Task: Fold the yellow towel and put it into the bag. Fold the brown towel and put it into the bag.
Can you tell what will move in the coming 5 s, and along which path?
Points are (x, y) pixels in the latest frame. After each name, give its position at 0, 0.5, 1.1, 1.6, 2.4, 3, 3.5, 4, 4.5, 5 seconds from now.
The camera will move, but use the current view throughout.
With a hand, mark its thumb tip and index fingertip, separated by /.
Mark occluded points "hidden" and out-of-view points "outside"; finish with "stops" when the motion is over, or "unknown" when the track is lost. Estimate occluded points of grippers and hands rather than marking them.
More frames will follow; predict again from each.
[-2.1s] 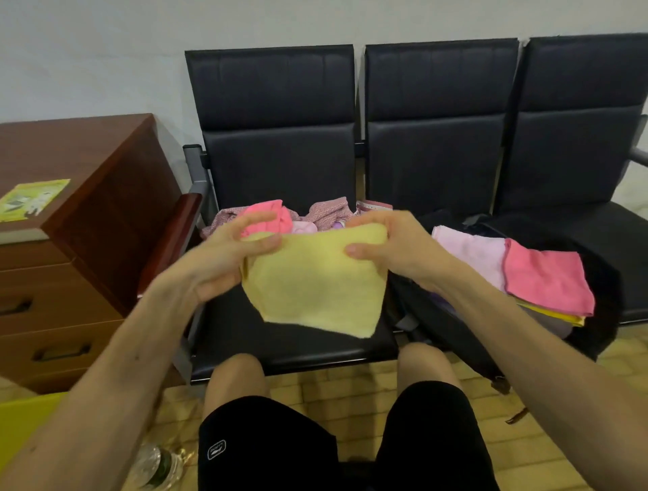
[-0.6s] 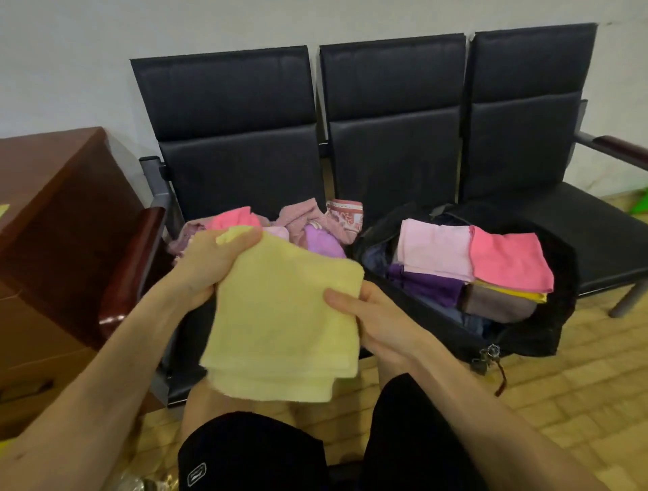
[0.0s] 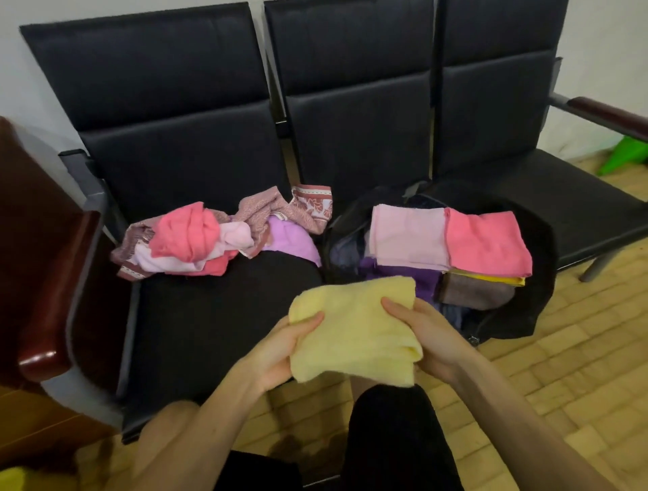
pale yellow towel: (355, 331) (408, 225) (410, 234) stops
brown towel with leaf pattern: (280, 211) (280, 211) (280, 211) (280, 211) (274, 212) (271, 232) (226, 160) (239, 163) (257, 267) (265, 303)
left hand: (323, 316)/(332, 312) (390, 214)/(387, 209) (390, 233)/(382, 222) (283, 238)/(284, 238) (258, 276)/(268, 267) (235, 205)/(219, 200) outside outside outside (57, 229)/(74, 241)
right hand: (382, 298)/(369, 294) (436, 215)/(433, 208) (433, 230)/(445, 218) (311, 233)/(306, 217) (273, 269)/(261, 254) (277, 217)/(278, 211) (305, 132)/(293, 125) outside (298, 37)/(294, 40) (342, 170)/(334, 182)

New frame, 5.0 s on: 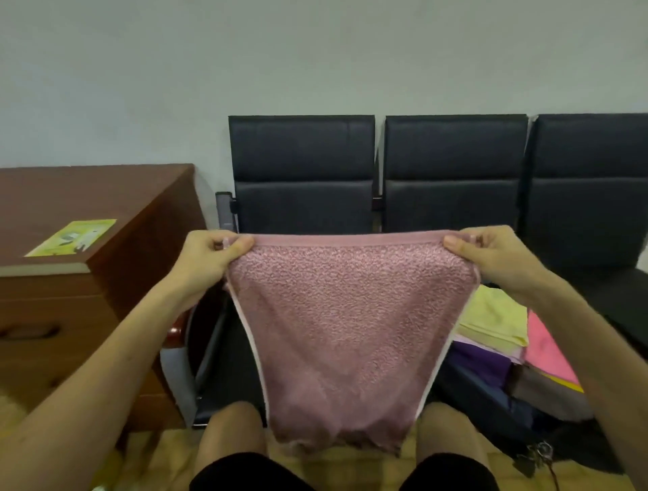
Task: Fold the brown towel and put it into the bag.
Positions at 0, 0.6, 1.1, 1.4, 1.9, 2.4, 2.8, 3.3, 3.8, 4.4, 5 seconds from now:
brown towel with leaf pattern: (349, 334) (341, 393) (337, 406) (334, 407) (338, 402) (338, 364) (342, 355) (337, 366) (349, 363) (354, 378) (341, 349)
left hand: (250, 239)/(256, 249) (280, 336)/(289, 347) (322, 349)/(331, 356) (334, 348)/(343, 350) (348, 356)/(349, 342) (327, 284)/(338, 300) (289, 270)/(304, 282) (310, 273)/(328, 281) (279, 303)/(310, 321) (326, 339)/(337, 343) (321, 294)/(325, 293)
right hand: (443, 241)/(434, 248) (404, 360)/(394, 367) (355, 351)/(345, 360) (346, 354)/(332, 357) (368, 331)/(341, 339) (360, 326)/(361, 311) (362, 290)/(361, 277) (345, 397)/(345, 384) (354, 307)/(339, 305) (396, 289)/(365, 302) (369, 290)/(363, 294)

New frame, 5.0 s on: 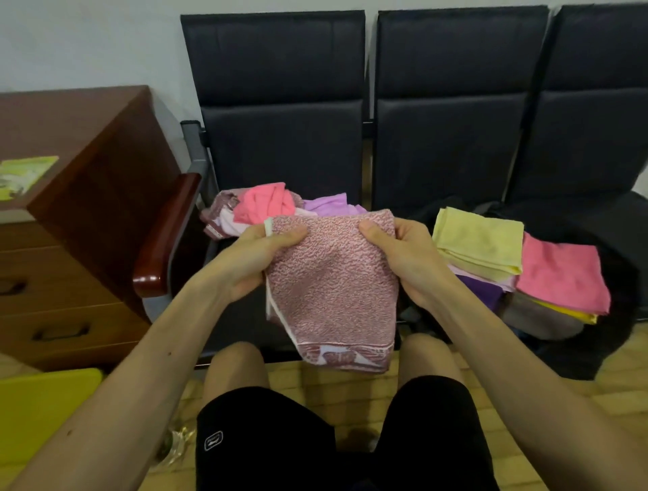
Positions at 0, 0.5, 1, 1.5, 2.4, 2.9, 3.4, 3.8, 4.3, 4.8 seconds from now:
brown towel with leaf pattern: (332, 289) (333, 264) (333, 266) (338, 280) (347, 336) (335, 330) (341, 296) (319, 280) (327, 274) (339, 290)
left hand: (307, 232)/(311, 231) (296, 215)/(296, 176) (294, 218)/(302, 206) (302, 236)/(297, 228) (265, 258)/(311, 269) (299, 274)/(284, 244) (301, 286)/(314, 228) (290, 255)/(299, 211) (290, 244)/(294, 236) (302, 245)/(302, 245)
right hand: (361, 224)/(355, 229) (372, 222)/(371, 181) (370, 212)/(374, 210) (385, 240)/(393, 252) (356, 285)/(346, 275) (363, 297)/(381, 274) (366, 246)/(372, 215) (367, 279)/(359, 239) (370, 242)/(372, 245) (387, 253)/(389, 259)

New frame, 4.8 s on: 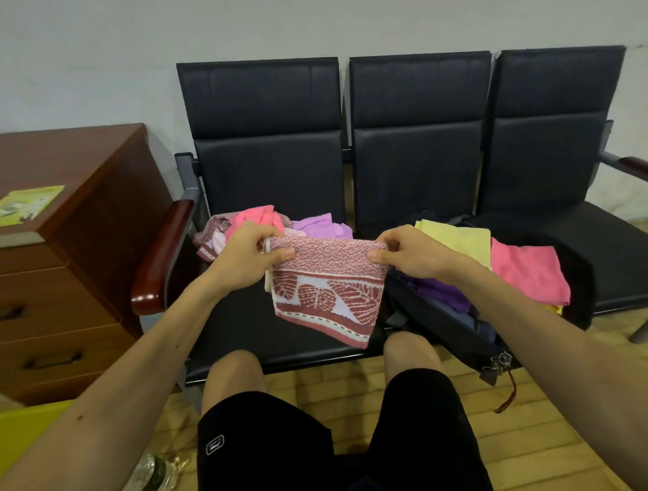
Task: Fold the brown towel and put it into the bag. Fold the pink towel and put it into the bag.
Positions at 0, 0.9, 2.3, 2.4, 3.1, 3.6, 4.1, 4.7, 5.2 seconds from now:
brown towel with leaf pattern: (327, 286) (360, 300) (521, 292) (521, 290) hidden hidden hidden (562, 251) (562, 251)
bright pink towel: (255, 220) (255, 220) (255, 220) (255, 220) (255, 220) (253, 227) (265, 225) (296, 230) (335, 233)
left hand: (293, 249)/(293, 249) (322, 249)/(344, 272) (503, 257)/(495, 247) (496, 250)/(488, 242) (281, 254)/(281, 257) (265, 241)/(262, 246) (259, 168)/(260, 170) (286, 63)/(285, 71) (326, 38)/(323, 52)
right hand: (367, 252)/(369, 258) (397, 267)/(387, 266) (549, 264)/(559, 271) (540, 262)/(567, 267) (311, 256)/(308, 247) (266, 248)/(260, 247) (258, 170)/(260, 170) (318, 130)/(319, 134) (298, 173)/(317, 138)

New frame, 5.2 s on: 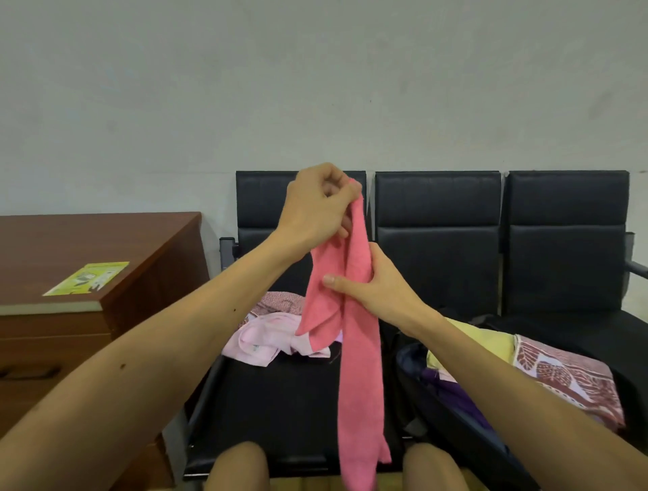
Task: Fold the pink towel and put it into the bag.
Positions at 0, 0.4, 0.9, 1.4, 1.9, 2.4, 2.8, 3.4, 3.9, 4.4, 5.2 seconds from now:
bright pink towel: (352, 329) (373, 338) (374, 340) (347, 360) (345, 357) (357, 354) (348, 378) (350, 383) (353, 385) (357, 353) (367, 406)
left hand: (353, 186)/(350, 194) (358, 277)/(341, 271) (358, 313)/(346, 292) (350, 238)/(367, 239) (359, 252)/(324, 254) (333, 263)/(343, 263) (341, 257)/(348, 257) (352, 266)/(356, 264) (341, 266)/(356, 269) (317, 263)/(330, 269) (313, 341)/(349, 359)
right hand: (324, 279)/(342, 249) (376, 253)/(376, 249) (377, 261)/(378, 261) (344, 258)/(347, 252) (372, 250)/(360, 253) (400, 255)/(394, 264) (389, 269)/(386, 284) (360, 293)/(354, 304) (372, 296)/(352, 278) (405, 278)/(403, 274) (369, 312)/(354, 317)

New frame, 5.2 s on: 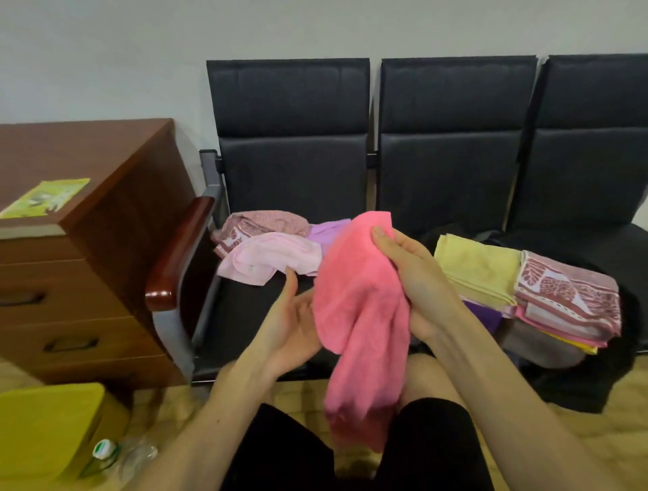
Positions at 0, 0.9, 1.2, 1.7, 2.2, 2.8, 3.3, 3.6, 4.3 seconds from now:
bright pink towel: (364, 324) (339, 330) (322, 326) (348, 313) (321, 318) (318, 291) (326, 285) (328, 281) (341, 283)
left hand: (305, 265)/(347, 282) (327, 286)/(344, 290) (288, 261)/(300, 268) (286, 265)/(340, 288) (305, 257)/(306, 250) (293, 217)/(298, 210) (289, 221)/(285, 203) (295, 221)/(292, 215) (311, 230)/(311, 237)
right hand: (371, 231)/(354, 237) (343, 347)/(334, 345) (339, 333)/(333, 337) (372, 221)/(351, 229) (370, 256)/(357, 253) (358, 242)/(363, 212) (373, 215)/(370, 200) (378, 215)/(376, 210) (405, 228)/(402, 240)

